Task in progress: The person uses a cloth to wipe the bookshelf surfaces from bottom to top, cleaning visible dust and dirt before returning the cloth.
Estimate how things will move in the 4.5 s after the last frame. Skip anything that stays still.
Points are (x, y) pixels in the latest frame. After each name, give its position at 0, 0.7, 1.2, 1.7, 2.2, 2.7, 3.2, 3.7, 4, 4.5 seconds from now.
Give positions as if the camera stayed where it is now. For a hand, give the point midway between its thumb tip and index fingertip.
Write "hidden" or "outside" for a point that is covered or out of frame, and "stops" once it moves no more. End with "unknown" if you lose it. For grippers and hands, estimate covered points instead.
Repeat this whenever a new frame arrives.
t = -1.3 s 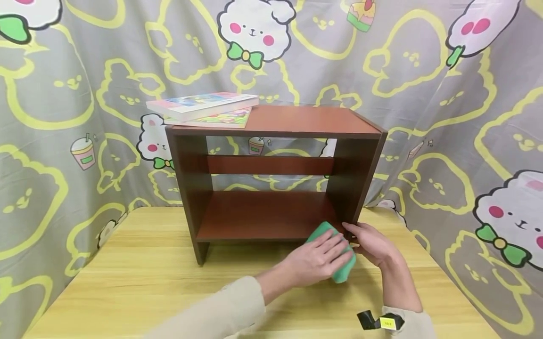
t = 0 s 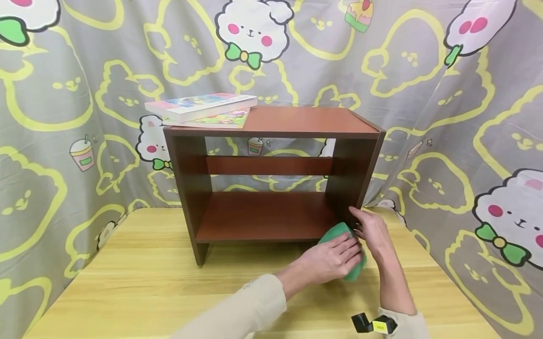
green cloth: (344, 250) (273, 250) (200, 251) (244, 252) (339, 249) (317, 241) (235, 244) (196, 247) (234, 248) (332, 248)
left hand: (359, 257) (281, 255) (211, 255) (260, 259) (354, 254) (330, 247) (246, 250) (209, 254) (250, 255) (346, 253)

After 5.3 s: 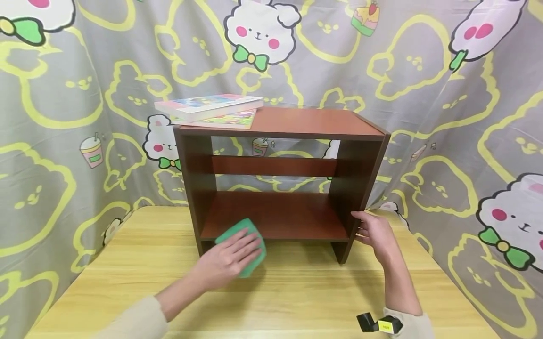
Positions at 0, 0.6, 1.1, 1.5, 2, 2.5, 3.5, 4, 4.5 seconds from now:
green cloth: (242, 246) (204, 250) (263, 275) (210, 191) (131, 119) (151, 122) (176, 187) (188, 234) (190, 248)
thick pink and white book: (210, 105) (210, 105) (210, 105) (210, 105) (210, 105) (215, 107) (220, 108) stops
left hand: (255, 254) (218, 252) (255, 268) (202, 189) (126, 116) (152, 115) (182, 188) (189, 234) (193, 234)

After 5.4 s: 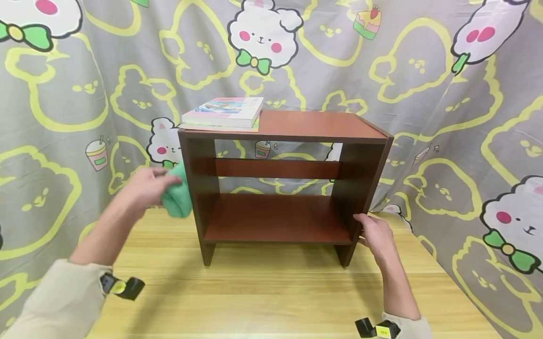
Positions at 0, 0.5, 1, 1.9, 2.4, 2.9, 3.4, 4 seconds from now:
green cloth: (173, 189) (155, 137) (178, 215) (181, 202) (158, 132) (180, 214) (192, 252) (166, 149)

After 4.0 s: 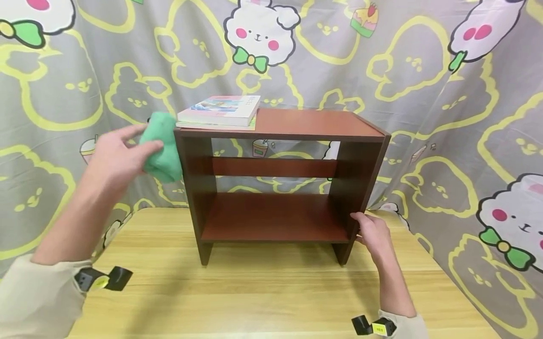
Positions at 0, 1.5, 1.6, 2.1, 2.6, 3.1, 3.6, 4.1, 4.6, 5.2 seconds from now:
green cloth: (162, 148) (302, 272) (301, 279) (297, 289) (290, 291) (290, 291) (290, 291) (290, 291) (285, 290) (285, 275)
left hand: (155, 132) (297, 277) (298, 284) (298, 294) (246, 208) (194, 204) (205, 234) stops
right hand: (353, 217) (354, 217) (353, 217) (353, 217) (353, 218) (353, 217) (353, 217) (352, 240) (283, 288) (293, 280)

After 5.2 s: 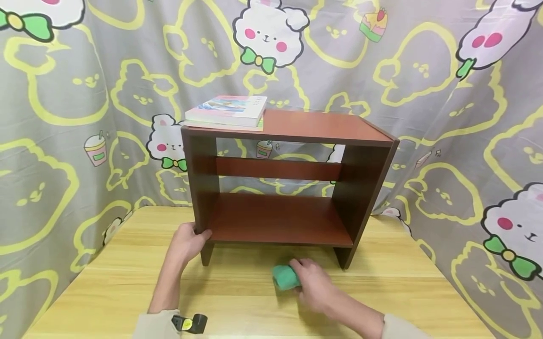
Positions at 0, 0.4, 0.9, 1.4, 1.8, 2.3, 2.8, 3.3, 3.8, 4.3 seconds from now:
green cloth: (288, 277) (330, 272) (341, 270) (355, 250) (377, 193) (398, 148) (353, 218) (340, 267) (339, 268) (351, 253)
right hand: (295, 282) (336, 280) (352, 278) (369, 248) (392, 194) (417, 147) (366, 220) (347, 271) (347, 271) (365, 249)

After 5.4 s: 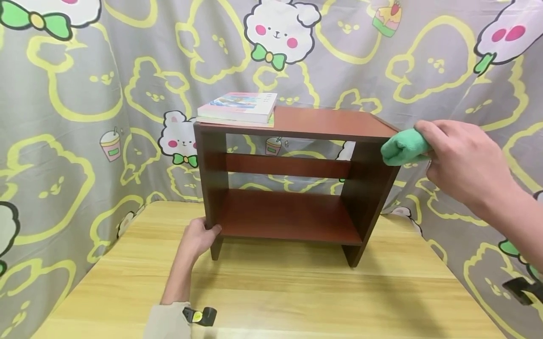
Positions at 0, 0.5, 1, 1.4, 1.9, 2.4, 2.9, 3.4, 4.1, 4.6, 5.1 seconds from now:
green cloth: (406, 147) (372, 211) (349, 269) (348, 267) (366, 246) (396, 181) (417, 145) (455, 136) (334, 208) (295, 236) (291, 253)
left hand: (217, 228) (216, 230) (217, 229) (218, 229) (218, 229) (218, 228) (218, 229) (218, 227) (247, 205) (288, 227) (285, 248)
right hand: (432, 144) (390, 213) (357, 272) (357, 267) (381, 240) (411, 179) (434, 139) (468, 128) (339, 204) (297, 232) (290, 249)

